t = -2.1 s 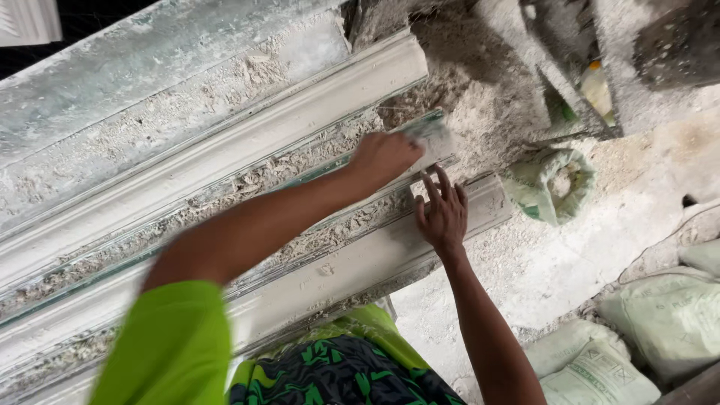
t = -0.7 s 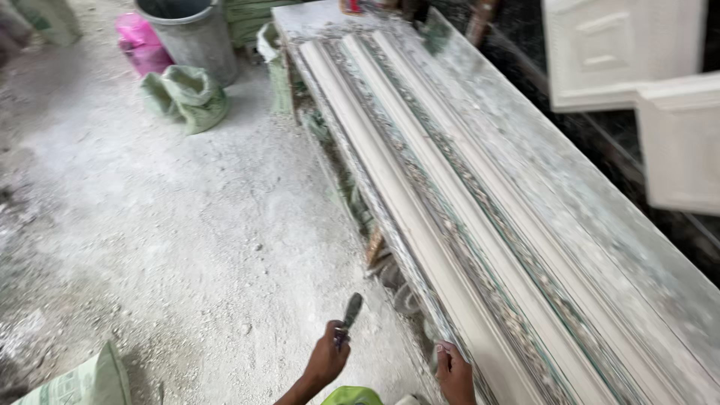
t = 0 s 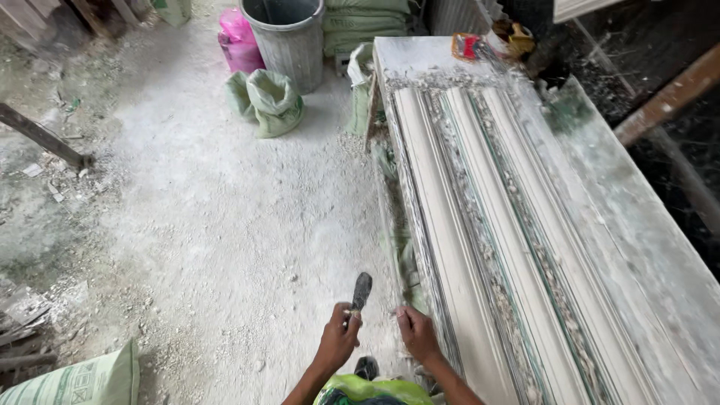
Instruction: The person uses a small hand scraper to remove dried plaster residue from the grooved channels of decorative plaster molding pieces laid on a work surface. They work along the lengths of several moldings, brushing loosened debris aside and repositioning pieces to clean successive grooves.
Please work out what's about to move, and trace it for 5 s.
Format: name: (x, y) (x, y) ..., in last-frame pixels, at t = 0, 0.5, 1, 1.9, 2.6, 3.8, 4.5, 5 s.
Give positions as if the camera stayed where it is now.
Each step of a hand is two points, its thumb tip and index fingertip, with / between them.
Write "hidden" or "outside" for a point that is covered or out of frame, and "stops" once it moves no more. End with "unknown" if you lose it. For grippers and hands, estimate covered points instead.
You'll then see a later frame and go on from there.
small metal hand scraper: (359, 299) (355, 234) (364, 173) (435, 192) (459, 184) (441, 145) (445, 132) (453, 134)
left hand: (358, 317)/(353, 311) (353, 242)/(352, 243) (365, 179)/(358, 183) (427, 194)/(427, 201) (445, 182)/(457, 178) (428, 148)/(435, 130) (436, 117)/(437, 108) (438, 131)/(440, 140)
right hand: (400, 307)/(393, 309) (383, 237)/(379, 237) (377, 196)/(375, 194) (429, 202)/(442, 195) (456, 186)/(465, 182) (437, 148)/(444, 145) (438, 136)/(449, 141) (438, 201)/(430, 208)

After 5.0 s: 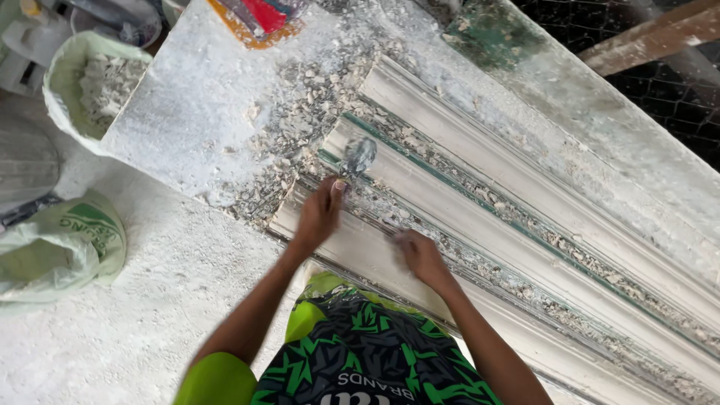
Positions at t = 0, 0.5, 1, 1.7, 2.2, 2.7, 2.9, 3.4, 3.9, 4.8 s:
small metal hand scraper: (353, 166) (339, 167) (378, 189) (363, 176) (392, 200) (425, 223) (410, 208) (397, 210) (440, 255) (441, 254)
left hand: (339, 188)/(343, 181) (306, 164)/(328, 156) (357, 185)/(365, 185) (355, 180)/(362, 178) (372, 198)/(381, 198) (406, 223)/(407, 220) (391, 208)/(404, 209) (364, 196)/(395, 205) (407, 251)/(431, 247) (412, 257)/(432, 254)
right hand: (405, 243)/(398, 247) (516, 293)/(536, 284) (511, 296)/(528, 289) (506, 296)/(527, 288) stops

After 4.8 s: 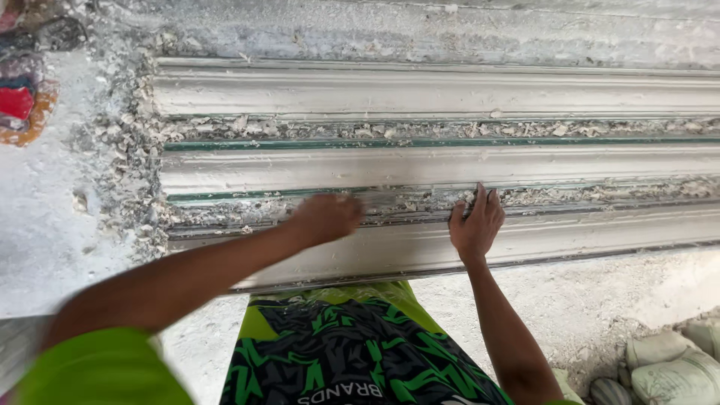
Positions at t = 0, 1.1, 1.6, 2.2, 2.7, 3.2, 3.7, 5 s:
small metal hand scraper: (367, 204) (374, 175) (413, 174) (377, 176) (347, 178) (385, 175) (401, 179) (420, 169)
left hand: (339, 224)/(358, 208) (357, 188)/(358, 180) (390, 171)/(403, 169) (438, 178)/(432, 177) (326, 193)/(341, 175) (367, 187)/(374, 175) (375, 187)/(386, 177) (398, 178)/(398, 179)
right hand: (462, 202)/(482, 183) (454, 202)/(470, 183) (510, 197)/(525, 180) (522, 196)/(539, 177) (521, 199)/(534, 180) (522, 200)/(537, 180) stops

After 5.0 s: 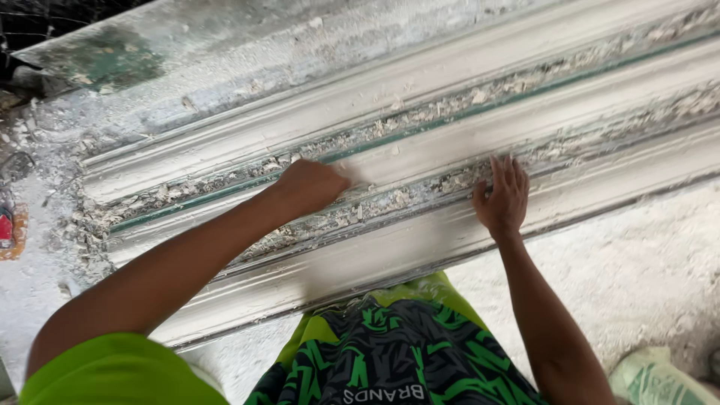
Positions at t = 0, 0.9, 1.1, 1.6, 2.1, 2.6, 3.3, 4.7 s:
small metal hand scraper: (353, 178) (365, 188) (364, 177) (349, 193) (354, 191) (362, 194) (339, 209) (337, 220)
left hand: (332, 193)/(335, 194) (343, 197)/(344, 196) (357, 192)/(357, 187) (324, 209)/(340, 194) (329, 211)/(338, 196) (327, 212)/(350, 197) (313, 230)/(333, 204) (322, 233)/(342, 212)

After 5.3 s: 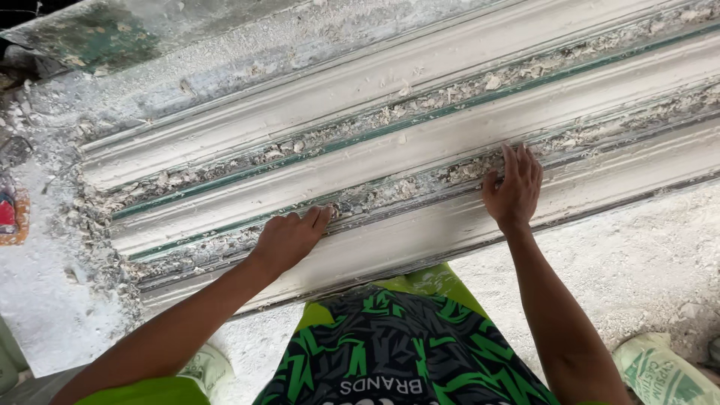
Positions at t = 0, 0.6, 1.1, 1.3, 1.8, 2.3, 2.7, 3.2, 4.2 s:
small metal hand scraper: (335, 210) (324, 216) (357, 203) (356, 200) (367, 201) (381, 199) (396, 194) (376, 200) (427, 178)
left hand: (318, 226)/(338, 201) (306, 232)/(324, 209) (334, 220)/(350, 199) (330, 219)/(348, 196) (355, 213)/(369, 191) (355, 215)/(369, 193) (366, 215)/(374, 196) (364, 212)/(378, 192) (411, 189)/(415, 177)

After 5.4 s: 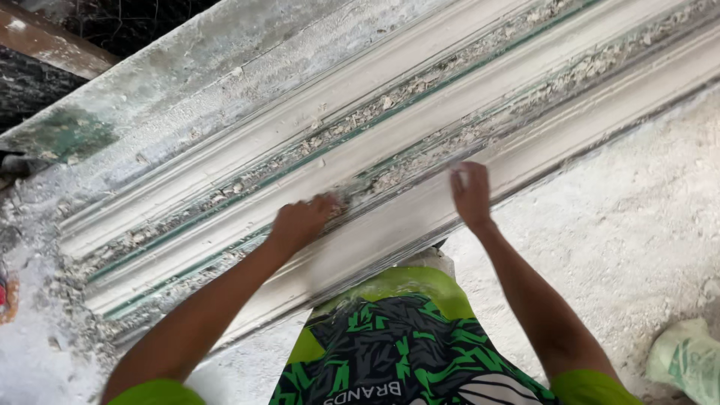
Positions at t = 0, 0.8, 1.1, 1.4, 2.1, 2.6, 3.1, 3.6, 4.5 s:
small metal hand scraper: (342, 196) (388, 166) (502, 105) (424, 137) (432, 133) (497, 105) (545, 75) (489, 102) (625, 19)
left hand: (319, 215)/(330, 196) (386, 175)/(394, 157) (493, 117)/(488, 116) (412, 151)/(412, 135) (420, 146)/(423, 129) (474, 116)/(483, 108) (522, 89)/(521, 86) (487, 110)/(486, 97) (607, 32)/(608, 35)
right hand: (451, 167)/(453, 163) (512, 116)/(521, 95) (516, 115)/(523, 96) (512, 117)/(522, 95) (520, 114)/(532, 89) (525, 112)/(534, 93) (517, 129)/(528, 108) (622, 65)/(633, 41) (633, 55)/(644, 35)

